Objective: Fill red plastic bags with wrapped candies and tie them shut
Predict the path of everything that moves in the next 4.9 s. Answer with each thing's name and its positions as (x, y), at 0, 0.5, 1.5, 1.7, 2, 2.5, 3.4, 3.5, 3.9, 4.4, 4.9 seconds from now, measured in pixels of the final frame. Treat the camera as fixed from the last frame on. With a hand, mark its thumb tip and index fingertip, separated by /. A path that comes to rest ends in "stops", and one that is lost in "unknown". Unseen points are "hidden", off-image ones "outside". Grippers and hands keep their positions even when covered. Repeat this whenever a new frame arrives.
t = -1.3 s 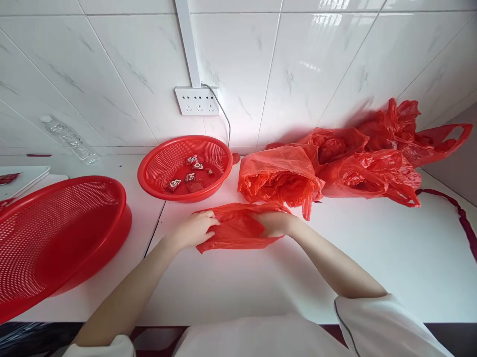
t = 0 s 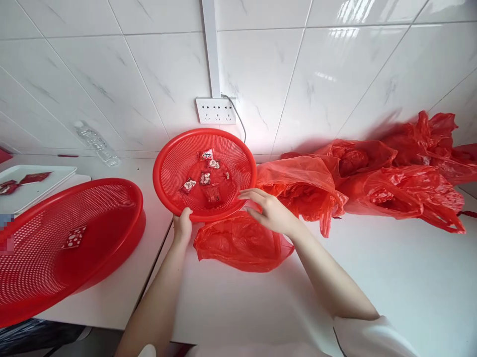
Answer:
red plastic colander: (204, 175) (214, 171) (218, 170) (218, 171) (219, 170) (220, 170) (219, 167) (217, 167) (220, 170) (222, 170) (218, 168)
flat red candy packet: (212, 195) (225, 190) (254, 246) stops
red and white wrapped candy: (214, 164) (214, 164) (234, 196) (236, 197) (249, 205) (236, 251) stops
red and white wrapped candy: (189, 184) (189, 184) (189, 184) (189, 184) (189, 184) (216, 196) (242, 214) (236, 240) stops
red patterned candy packet: (207, 155) (207, 155) (207, 155) (207, 155) (207, 155) (207, 155) (207, 155) (207, 155) (233, 189) (239, 188) (246, 189)
left hand: (192, 210)/(191, 205) (201, 212)/(200, 208) (203, 214)/(204, 211) (203, 214)/(203, 210) (203, 215)/(202, 212) (202, 216)/(202, 210) (203, 214)/(203, 211) (203, 214)/(203, 210) (203, 215)/(204, 209) (204, 216)/(205, 214) (201, 214)/(202, 215)
right hand: (248, 207)/(238, 199) (214, 206)/(218, 188) (238, 202)/(231, 194) (236, 196)/(232, 194) (243, 197)/(239, 199) (216, 206)/(213, 197) (240, 221)/(236, 212) (243, 217)/(238, 211) (216, 206)/(231, 181) (243, 187)/(240, 180) (235, 186)/(236, 185)

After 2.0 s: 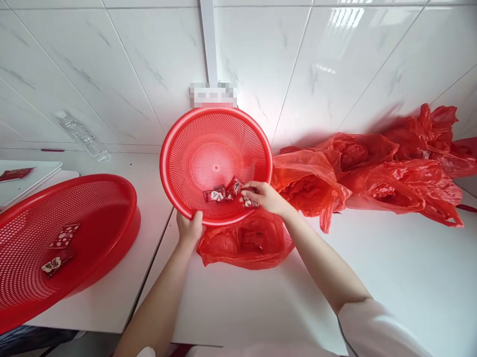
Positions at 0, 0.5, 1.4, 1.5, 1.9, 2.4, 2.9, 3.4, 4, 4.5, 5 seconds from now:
red and white wrapped candy: (249, 201) (236, 249) stops
red and white wrapped candy: (215, 195) (213, 192) (241, 211) (235, 238) stops
red patterned candy packet: (235, 186) (235, 186) (235, 186) (235, 186) (231, 184) (238, 184) (246, 184) (242, 183) hidden hidden hidden
red and white wrapped candy: (207, 179) (207, 179) (207, 179) (207, 179) (207, 179) (207, 179) (207, 179) (207, 179) (219, 201) (222, 201) (228, 208)
right hand: (242, 193)/(238, 195) (213, 203)/(210, 193) (240, 218)/(235, 209) (243, 214)/(237, 208) (214, 202)/(229, 176) (241, 183)/(238, 175) (233, 181)/(234, 181) (243, 193)/(235, 176) (231, 202)/(219, 197) (233, 201)/(227, 204) (230, 213)/(221, 208)

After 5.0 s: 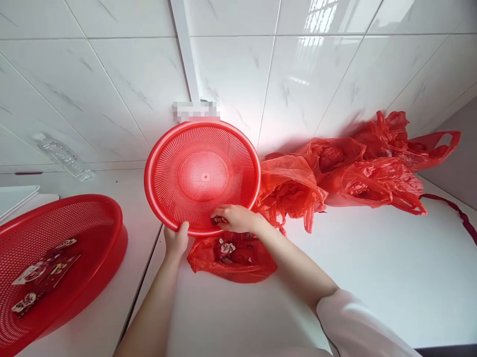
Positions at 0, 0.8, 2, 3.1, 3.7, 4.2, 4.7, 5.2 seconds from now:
red plastic colander: (202, 177) (185, 183) stops
red plastic bag: (233, 258) (233, 258) (245, 228) (243, 238) (243, 248) (260, 245) (274, 247) (258, 252)
red and white wrapped candy: (219, 219) (224, 264) hidden hidden hidden hidden hidden hidden
right hand: (222, 224)/(212, 220) (278, 230)/(275, 221) (320, 163)/(319, 155) (274, 217)/(270, 217) (250, 206)/(234, 197) (290, 195)/(290, 188) (279, 198)/(278, 193) (286, 185)/(282, 188)

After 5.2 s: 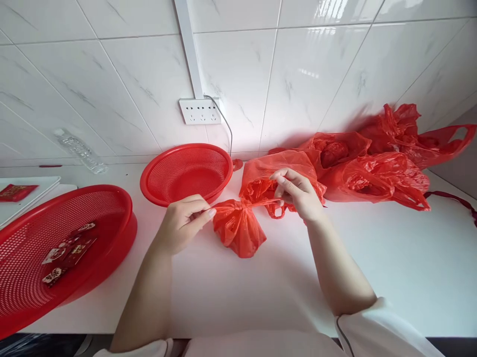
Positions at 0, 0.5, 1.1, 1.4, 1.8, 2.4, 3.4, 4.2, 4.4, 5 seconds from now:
red plastic colander: (186, 175) (186, 175) (186, 175) (186, 175) (186, 175) (186, 175) (10, 294) (44, 263) (103, 234) (103, 234)
red plastic colander: (60, 255) (60, 255) (60, 255) (60, 255) (60, 255) (60, 255) (184, 185) (193, 178) (196, 175) (196, 175)
red plastic bag: (239, 227) (231, 224) (234, 234) (286, 256) (354, 244) (476, 222) stops
left hand: (209, 210)/(205, 224) (191, 212)/(194, 219) (222, 222)/(219, 225) (213, 213)/(211, 217) (216, 215)/(214, 220) (137, 215)/(112, 214) (191, 216)/(199, 208) (194, 211)/(185, 195) (197, 211)/(182, 195) (267, 198)/(274, 190)
right hand: (279, 177)/(276, 180) (270, 184)/(268, 190) (238, 227)/(228, 222) (299, 237)/(299, 239) unknown

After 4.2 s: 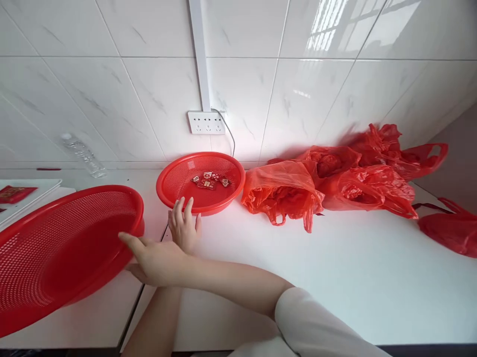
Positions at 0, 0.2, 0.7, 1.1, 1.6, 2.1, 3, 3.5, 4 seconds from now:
red plastic colander: (66, 256) (82, 248) stops
red plastic bag: hidden hidden hidden (305, 184) (346, 177) (318, 219) (253, 247) (245, 237) (245, 231)
left hand: (199, 215)/(192, 200) (203, 216)/(190, 199) (270, 204)/(277, 198) (280, 200)/(278, 187) (286, 187)/(286, 189) (243, 177)/(246, 181) (244, 253)/(241, 246) (212, 245)/(232, 227) (194, 204)/(211, 227)
right hand: (121, 273)/(120, 238) (206, 233)/(203, 233) (288, 203)/(284, 190) (298, 195)/(290, 192) (386, 171)/(367, 173) (354, 178)/(332, 198) (271, 243)/(265, 231) (272, 247)/(265, 235) (259, 233)/(249, 224)

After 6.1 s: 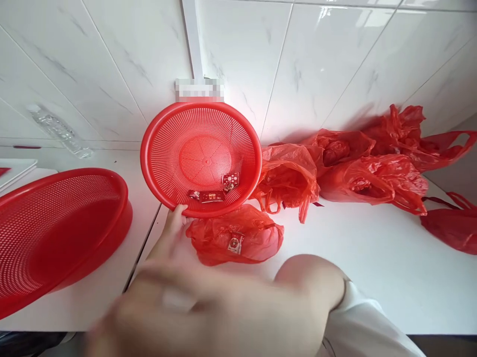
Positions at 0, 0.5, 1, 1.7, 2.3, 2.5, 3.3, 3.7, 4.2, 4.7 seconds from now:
white and red square candy packet: (212, 196) (212, 196) (219, 207) (234, 228) (240, 238) stops
red dotted candy packet: (230, 180) (230, 180) (230, 180) (230, 180) (230, 189) (230, 187) (228, 234) (228, 234) (228, 234) hidden
small red and white candy: (195, 195) (195, 195) (195, 195) (195, 195) (195, 195) (195, 195) (195, 195) (210, 200) (219, 200) (221, 232)

